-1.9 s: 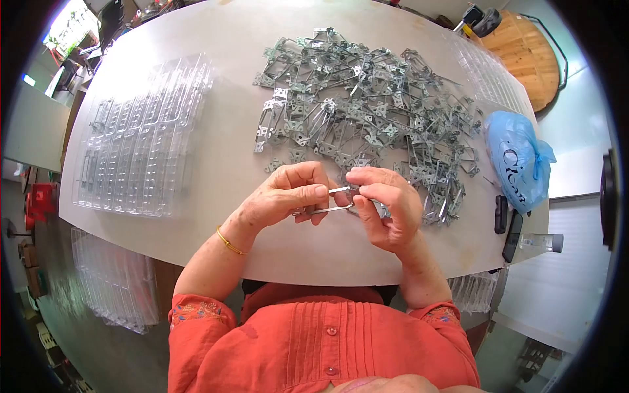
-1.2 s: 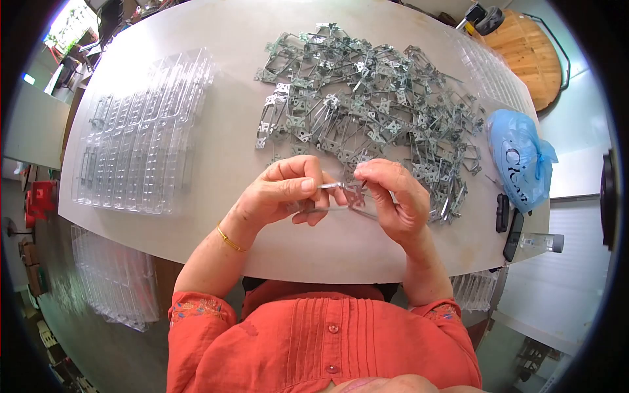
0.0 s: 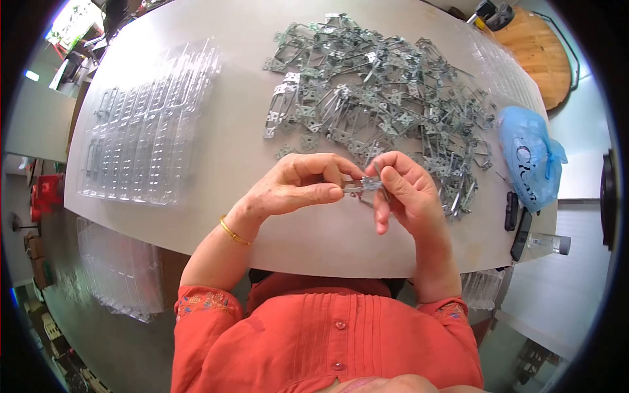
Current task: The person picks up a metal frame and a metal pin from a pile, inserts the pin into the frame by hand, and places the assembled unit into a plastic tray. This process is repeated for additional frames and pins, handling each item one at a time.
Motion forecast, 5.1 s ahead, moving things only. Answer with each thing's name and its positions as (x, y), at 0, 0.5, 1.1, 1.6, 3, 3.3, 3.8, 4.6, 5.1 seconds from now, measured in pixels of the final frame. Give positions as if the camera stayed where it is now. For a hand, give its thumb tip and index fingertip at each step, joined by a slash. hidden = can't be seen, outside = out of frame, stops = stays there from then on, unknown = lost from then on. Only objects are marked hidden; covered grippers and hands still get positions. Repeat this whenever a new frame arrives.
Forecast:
metal frame with end plates: (352, 186) (348, 184) (344, 179) (350, 182) (344, 184) (331, 163) (133, 168) (93, 171) (101, 159)
thin metal pin: (381, 182) (404, 167) (378, 177) (378, 182) (386, 172) (390, 174) (317, 232) hidden hidden
left hand: (343, 192)/(326, 197) (338, 174)/(332, 187) (334, 167)/(338, 178) (338, 175)/(337, 188) (335, 173)/(331, 181) (328, 147)/(325, 157) (124, 150)/(127, 156) (97, 160)/(97, 166) (142, 148)/(144, 148)
right hand: (389, 165)/(375, 174) (413, 157)/(414, 157) (372, 183)/(383, 177) (373, 193)/(387, 187) (392, 180)/(400, 177) (413, 171)/(416, 167) (316, 232)/(322, 226) (308, 227)/(313, 222) (301, 245)/(303, 242)

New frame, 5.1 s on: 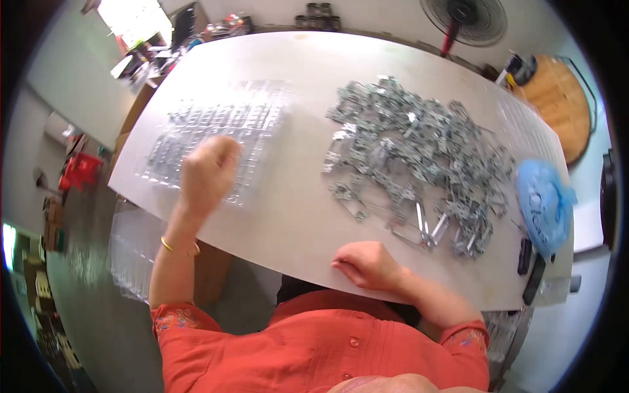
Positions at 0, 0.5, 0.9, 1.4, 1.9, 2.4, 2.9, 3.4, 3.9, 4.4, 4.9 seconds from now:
metal frame with end plates: hidden hidden hidden hidden (488, 211) (412, 177) (373, 203) (385, 209) (385, 205) (386, 211) (387, 213)
left hand: (236, 149)/(236, 150) (426, 266)/(421, 262) (462, 248)/(467, 244) (478, 231)/(491, 224) (483, 211)/(499, 195) (411, 191)/(411, 173) (384, 206)/(385, 180) (384, 185)/(384, 198) (382, 187)/(383, 203) (385, 195)/(385, 209) (387, 202)/(385, 216)
right hand: (340, 258)/(343, 255) (330, 306)/(332, 303) (323, 301)/(321, 292) (317, 295)/(312, 290) (324, 301)/(314, 287) (346, 284)/(347, 275) (415, 185)/(420, 186) (414, 196)/(423, 191) (427, 197)/(437, 189) (417, 201)/(428, 193) (409, 203)/(416, 193)

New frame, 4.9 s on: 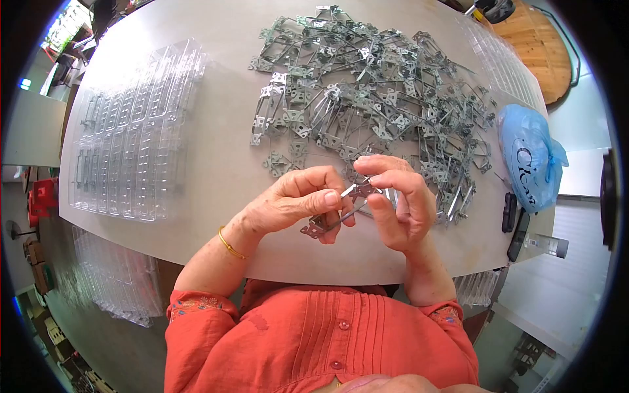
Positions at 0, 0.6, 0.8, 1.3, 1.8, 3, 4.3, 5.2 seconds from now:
thin metal pin: (368, 181) (361, 191) (383, 164) (368, 169) (365, 183) (390, 188) (372, 196) (378, 184)
metal frame with end plates: (338, 208) (332, 228) (324, 199) (332, 190) (340, 198) (335, 202) (316, 165) (336, 175)
left hand: (336, 194)/(337, 209) (320, 209)/(327, 226) (310, 175)/(318, 194) (327, 190)/(326, 179) (339, 214)/(330, 194) (322, 190)/(344, 184) (304, 176)/(308, 128) (310, 154)/(327, 172)
right hand: (369, 190)/(379, 178) (365, 191)/(370, 180) (382, 178)/(386, 167) (375, 180)/(375, 168) (379, 183)/(356, 172) (410, 196)/(420, 187) (392, 173)/(393, 176) (397, 174)/(409, 170)

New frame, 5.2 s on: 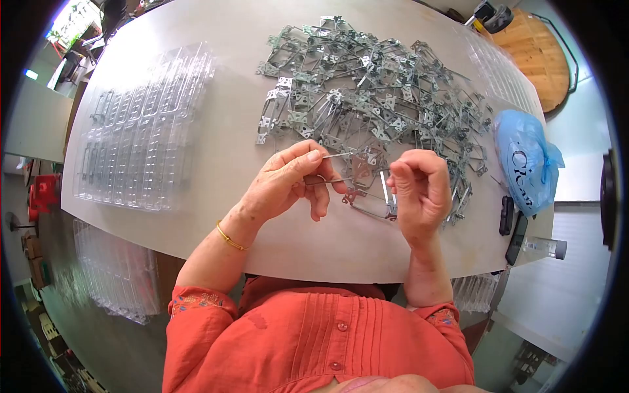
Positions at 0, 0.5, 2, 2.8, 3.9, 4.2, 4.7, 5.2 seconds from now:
thin metal pin: (376, 176) (379, 169) (362, 183) (383, 169) (376, 197) (363, 184) (375, 167) (366, 180)
metal frame with end plates: (336, 169) (338, 173) (337, 187) (334, 172) (335, 185) (327, 195) (336, 172) (348, 184)
left hand: (313, 149)/(328, 167) (317, 154)/(332, 170) (331, 200)/(338, 195) (321, 162)/(322, 176) (313, 173)/(319, 186) (309, 177)/(318, 189) (311, 168)/(316, 177) (335, 199)/(332, 180)
right hand: (394, 168)/(404, 164) (380, 177)/(396, 172) (369, 177)/(372, 183) (382, 176)/(391, 167) (366, 193)/(378, 187) (366, 188)/(374, 177) (376, 178)/(382, 169) (369, 184)/(372, 183)

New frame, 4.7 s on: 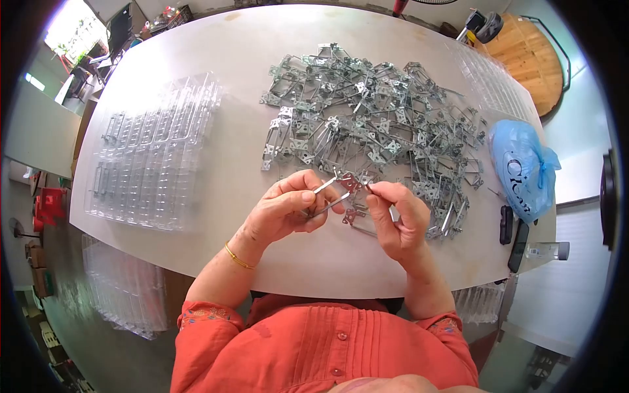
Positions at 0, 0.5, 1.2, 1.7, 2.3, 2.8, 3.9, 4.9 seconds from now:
thin metal pin: (369, 189) (362, 200) (372, 187) (346, 215) (252, 304) (227, 296) (232, 302) (247, 297)
metal frame with end plates: (330, 195) (340, 205) (342, 194) (334, 211) (103, 174) (109, 133) (124, 127) (124, 127)
left hand: (310, 191)/(316, 200) (333, 219)/(330, 202) (332, 212)/(331, 184) (327, 227)/(325, 225) (98, 180)/(96, 177) (106, 137)/(107, 139) (117, 239)/(99, 254) unknown
right hand: (370, 198)/(375, 190) (364, 204)/(368, 204) (373, 192)/(377, 187) (346, 216)/(353, 214) (259, 303)/(253, 298) (233, 297)/(226, 293) (244, 303)/(243, 297) (260, 303)/(259, 295)

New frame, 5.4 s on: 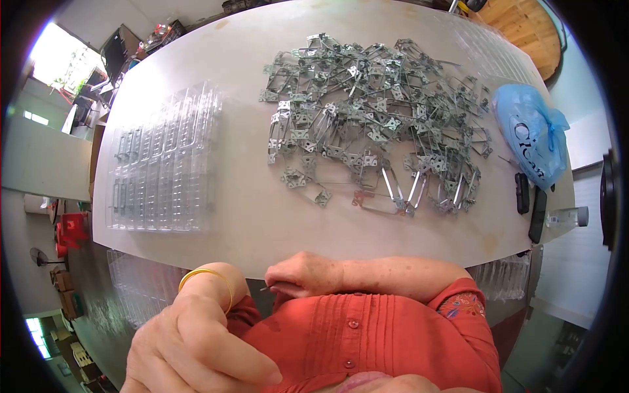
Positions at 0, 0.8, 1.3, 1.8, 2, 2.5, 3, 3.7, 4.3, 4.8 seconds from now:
thin metal pin: (267, 288) (267, 291) (266, 289) (266, 267) (272, 253) hidden hidden (277, 118) (257, 139) (274, 139)
metal frame with end plates: (276, 132) (278, 130) (279, 128) (277, 144) (275, 144) (281, 152) (283, 161) (267, 156) (269, 157) (272, 154)
left hand: outside (280, 141)/(271, 146) (276, 142)/(273, 143) (258, 143)/(265, 144) (253, 146)/(262, 140) (273, 161)/(293, 140) (276, 168)/(297, 142) (246, 136)/(260, 144) (253, 146)/(264, 151) (267, 157)/(277, 158)
right hand: (278, 292)/(277, 284) (279, 296)/(280, 288) (276, 293)/(278, 286) (274, 274)/(273, 273) (274, 260)/(272, 257) (541, 379)/(512, 384) unknown

